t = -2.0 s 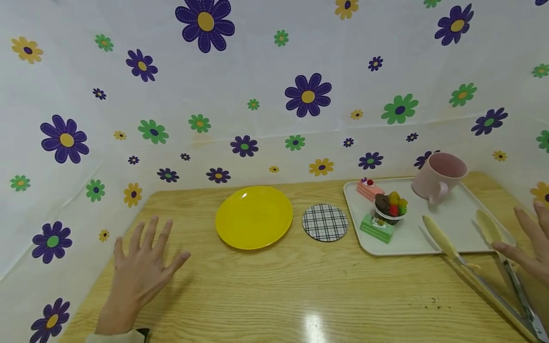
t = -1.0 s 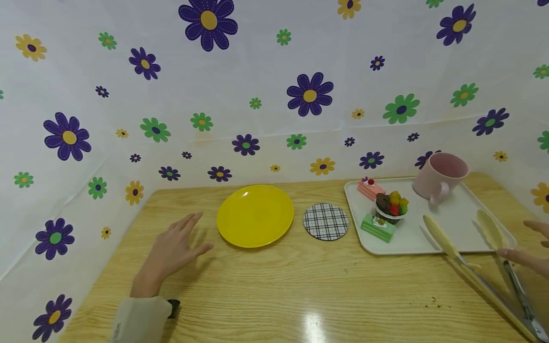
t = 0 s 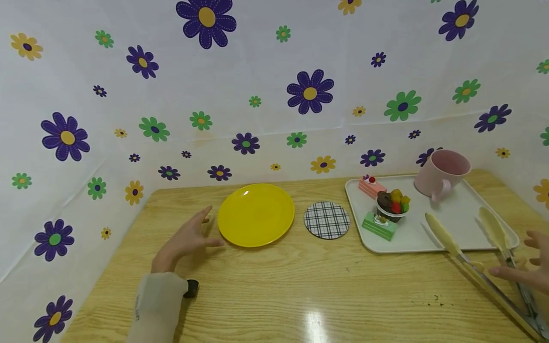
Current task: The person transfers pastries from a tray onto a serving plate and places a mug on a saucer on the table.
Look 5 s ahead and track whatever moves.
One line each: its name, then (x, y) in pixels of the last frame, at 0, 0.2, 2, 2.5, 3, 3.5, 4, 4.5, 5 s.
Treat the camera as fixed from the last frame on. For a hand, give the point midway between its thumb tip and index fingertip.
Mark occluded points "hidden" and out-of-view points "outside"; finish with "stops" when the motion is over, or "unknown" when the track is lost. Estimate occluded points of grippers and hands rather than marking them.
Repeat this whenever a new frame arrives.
metal tongs with cream-yellow tips: (482, 275) (482, 275) (479, 274) (476, 274) (472, 274) (468, 274) (460, 276) (456, 276) (449, 272)
right hand: (507, 246) (501, 248) (496, 264) unknown

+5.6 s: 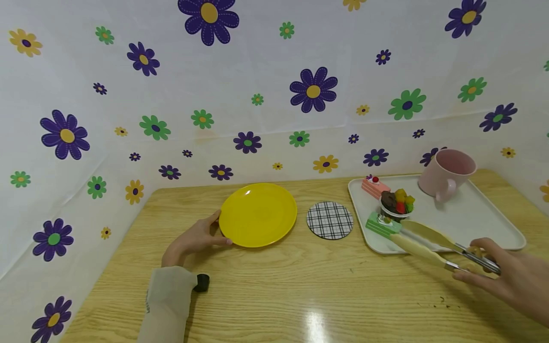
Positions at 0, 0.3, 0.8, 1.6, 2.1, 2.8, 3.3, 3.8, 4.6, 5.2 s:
metal tongs with cream-yellow tips: (449, 266) (447, 263) (443, 260) (435, 254) (421, 247) (407, 239) (397, 237) (387, 232) (373, 224) (363, 220)
green cake slice: (383, 225) (384, 225) (383, 224) (375, 219) (362, 212) (349, 207) (341, 204) (332, 201) (322, 197) (313, 194)
right hand: (455, 257) (453, 256) (447, 255) (440, 250) (427, 243) (412, 237) (403, 234) (394, 230) (380, 222) (369, 217)

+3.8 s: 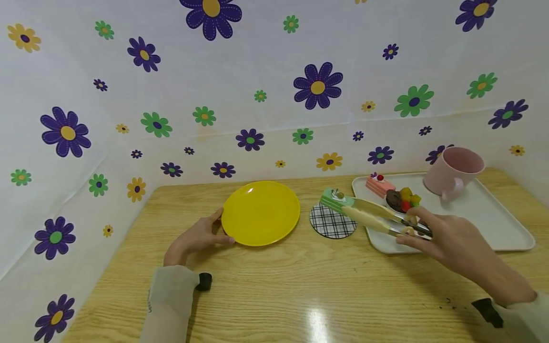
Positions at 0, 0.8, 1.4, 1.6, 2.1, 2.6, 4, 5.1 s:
metal tongs with cream-yellow tips: (393, 232) (378, 223) (368, 219) (365, 217) (357, 215) (350, 213) (334, 211) (319, 207)
green cake slice: (336, 200) (326, 195) (316, 193) (313, 193) (306, 191) (301, 191) (289, 191) (277, 189)
right hand: (400, 230) (386, 221) (374, 216) (369, 214) (363, 211) (357, 211) (340, 206) (324, 204)

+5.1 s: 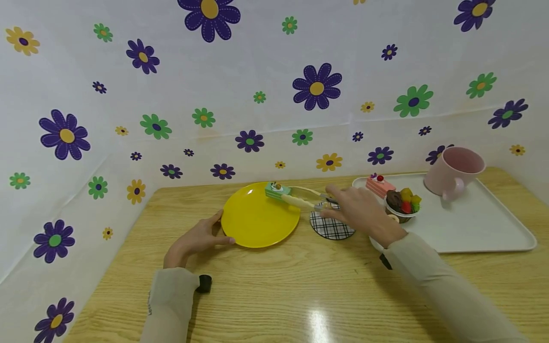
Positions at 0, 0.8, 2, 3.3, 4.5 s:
metal tongs with cream-yellow tips: (319, 208) (313, 207) (313, 207) (340, 213) (372, 217)
right hand: (324, 205) (319, 204) (319, 203) (347, 210) (382, 217)

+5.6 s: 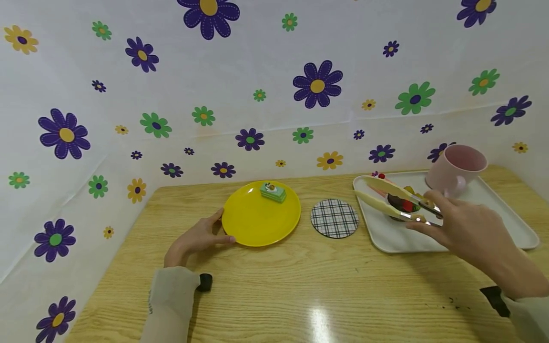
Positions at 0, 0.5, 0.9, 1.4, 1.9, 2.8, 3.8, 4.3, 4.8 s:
metal tongs with cream-yellow tips: (406, 215) (418, 218) (426, 221) (436, 223) (440, 228) (443, 231) (437, 237) (438, 235) (440, 232)
right hand: (412, 214) (426, 217) (433, 214) (443, 215) (450, 220) (455, 224) (448, 228) stops

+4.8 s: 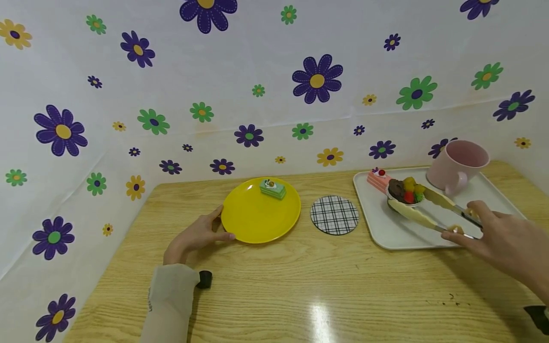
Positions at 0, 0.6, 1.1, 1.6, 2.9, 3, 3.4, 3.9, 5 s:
metal tongs with cream-yellow tips: (440, 229) (433, 225) (424, 221) (415, 219) (391, 217) (388, 216) (381, 216) (370, 215) (347, 212)
chocolate cupcake with fruit topping: (406, 194) (398, 190) (389, 188) (380, 186) (356, 186) (353, 186) (346, 187) (334, 186) (313, 184)
right hand: (449, 222) (445, 219) (433, 214) (426, 214) (401, 212) (399, 212) (391, 212) (379, 209) (356, 206)

